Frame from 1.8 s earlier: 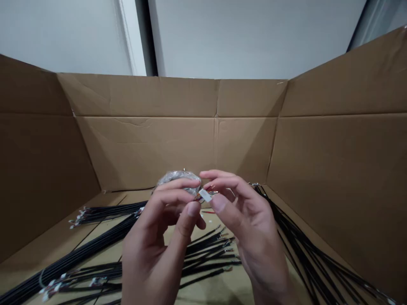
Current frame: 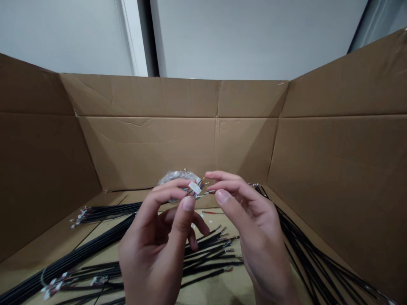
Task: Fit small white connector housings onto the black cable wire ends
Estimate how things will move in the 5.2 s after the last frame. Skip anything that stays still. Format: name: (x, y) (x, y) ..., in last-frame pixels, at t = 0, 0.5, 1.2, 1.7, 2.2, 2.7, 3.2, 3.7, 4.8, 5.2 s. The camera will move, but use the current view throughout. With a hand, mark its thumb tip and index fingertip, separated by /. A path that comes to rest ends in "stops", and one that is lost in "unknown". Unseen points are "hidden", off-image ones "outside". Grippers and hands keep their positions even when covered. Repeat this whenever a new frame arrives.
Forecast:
black cable with white connector: (194, 191) (192, 190) (186, 203) (184, 206) (191, 195) (194, 199) (207, 208) (209, 208) (198, 205) (183, 249)
left hand: (191, 194)/(194, 199) (186, 202)/(184, 204) (197, 203)/(205, 207) (197, 200)/(202, 209) (201, 200)/(206, 212) (207, 208)/(209, 232) (222, 220)/(216, 248) (223, 227)/(218, 255) (203, 204)/(203, 223) (210, 208)/(207, 231)
right hand: (215, 189)/(207, 195) (216, 193)/(208, 197) (217, 195)/(205, 202) (199, 208)/(203, 206) (204, 200)/(202, 211) (222, 192)/(215, 183) (213, 205)/(217, 203) (202, 207)/(202, 218) (194, 218)/(207, 228) (206, 201)/(201, 188)

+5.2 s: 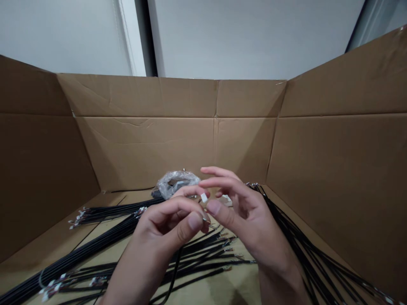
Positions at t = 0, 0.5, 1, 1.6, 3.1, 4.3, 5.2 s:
black cable with white connector: (180, 249) (183, 247) (193, 222) (206, 202) (205, 200) (201, 195) (201, 196)
left hand: (207, 208)/(204, 231) (205, 207)/(201, 235) (194, 199)/(199, 214) (193, 205)/(200, 209) (186, 203)/(201, 204) (185, 201)/(198, 201) (184, 204)/(200, 204)
right hand: (203, 201)/(198, 188) (201, 202)/(206, 207) (207, 196)/(211, 207) (205, 194)/(205, 202) (205, 192)/(197, 191) (198, 188)/(210, 204) (197, 192)/(195, 193)

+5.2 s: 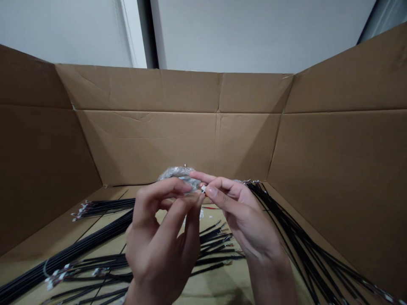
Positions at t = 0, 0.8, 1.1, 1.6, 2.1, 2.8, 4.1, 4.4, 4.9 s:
black cable with white connector: (203, 191) (189, 225) (190, 227) (202, 210) (199, 203) (195, 187) (186, 217) (199, 195) (195, 193)
left hand: (185, 199)/(202, 199) (198, 198)/(203, 212) (204, 199)/(204, 209) (219, 213)/(208, 221) (210, 197)/(198, 214) (192, 189)/(194, 195) (199, 191)/(199, 203) (201, 197)/(199, 207) (196, 197)/(196, 209)
right hand: (200, 186)/(197, 188) (197, 190)/(202, 198) (199, 194)/(206, 195) (198, 206)/(207, 208) (195, 196)/(201, 202) (195, 179)/(197, 189) (196, 185)/(198, 198) (196, 192)/(199, 203) (196, 186)/(196, 197)

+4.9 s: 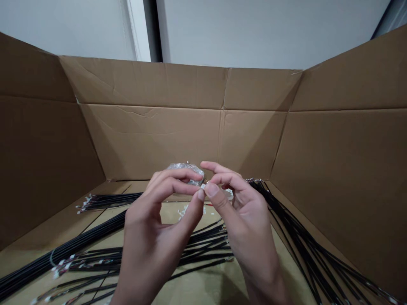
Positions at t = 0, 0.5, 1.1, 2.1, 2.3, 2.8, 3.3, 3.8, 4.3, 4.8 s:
black cable with white connector: (203, 189) (199, 192) (201, 196) (202, 200) (202, 193) (182, 213) (201, 193) (206, 198) (208, 193) (206, 192)
left hand: (204, 193)/(204, 205) (197, 196)/(202, 202) (200, 203)/(205, 207) (193, 190)/(199, 203) (192, 198)/(199, 197) (189, 189)/(193, 198) (196, 188)/(202, 196) (195, 192)/(205, 197) (203, 192)/(207, 195) (203, 192)/(205, 198)
right hand: (205, 182)/(204, 193) (201, 182)/(199, 196) (206, 188)/(202, 199) (205, 181)/(197, 176) (203, 182)/(196, 173) (191, 182)/(189, 186) (203, 176)/(199, 177) (207, 179)/(199, 172) (206, 184)/(211, 198) (200, 187)/(205, 194)

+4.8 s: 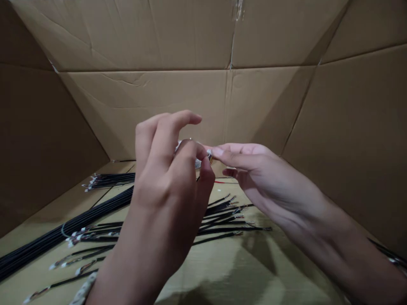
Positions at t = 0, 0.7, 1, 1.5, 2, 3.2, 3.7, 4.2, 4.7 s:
black cable with white connector: (209, 158) (210, 158) (210, 159) (211, 161) (200, 184) (199, 189) (194, 198) (192, 199) (197, 192)
left hand: (205, 158)/(209, 167) (213, 156)/(213, 173) (213, 158)/(212, 177) (213, 157)/(210, 165) (210, 161)/(216, 170) (206, 172)/(201, 182) (204, 173)/(200, 184) (203, 172)/(203, 182) (199, 177)/(198, 182)
right hand: (201, 151)/(208, 159) (203, 151)/(208, 163) (202, 157)/(207, 165) (207, 153)/(210, 165) (205, 163)/(211, 161) (199, 161)/(199, 166) (196, 163)/(190, 161) stops

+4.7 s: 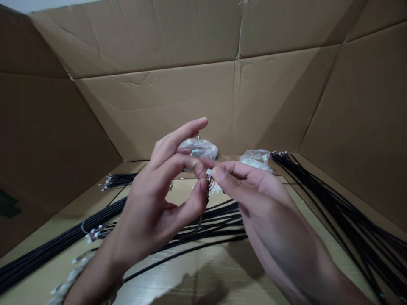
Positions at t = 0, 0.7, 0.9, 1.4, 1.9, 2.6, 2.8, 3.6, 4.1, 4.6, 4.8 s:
black cable with white connector: (207, 196) (198, 200) (197, 205) (195, 200) (192, 192) (199, 194) (198, 195) (213, 208) (214, 212) (212, 220) (211, 221)
left hand: (208, 178)/(208, 184) (195, 175)/(202, 176) (200, 184)/(205, 185) (197, 177)/(200, 180) (194, 169)/(190, 170) (195, 178)/(196, 183) (197, 178)/(196, 181) (222, 188)/(221, 185) (231, 189)/(227, 187) (222, 197)/(216, 201) (223, 199)/(214, 204)
right hand: (208, 164)/(197, 164) (200, 161)/(198, 158) (195, 163)/(194, 163) (192, 164)/(185, 170) (204, 166)/(201, 175) (199, 170)/(198, 187) (201, 169)/(199, 181) (218, 178)/(225, 202) (216, 182)/(217, 201) (217, 186)/(216, 212) (216, 191)/(211, 211)

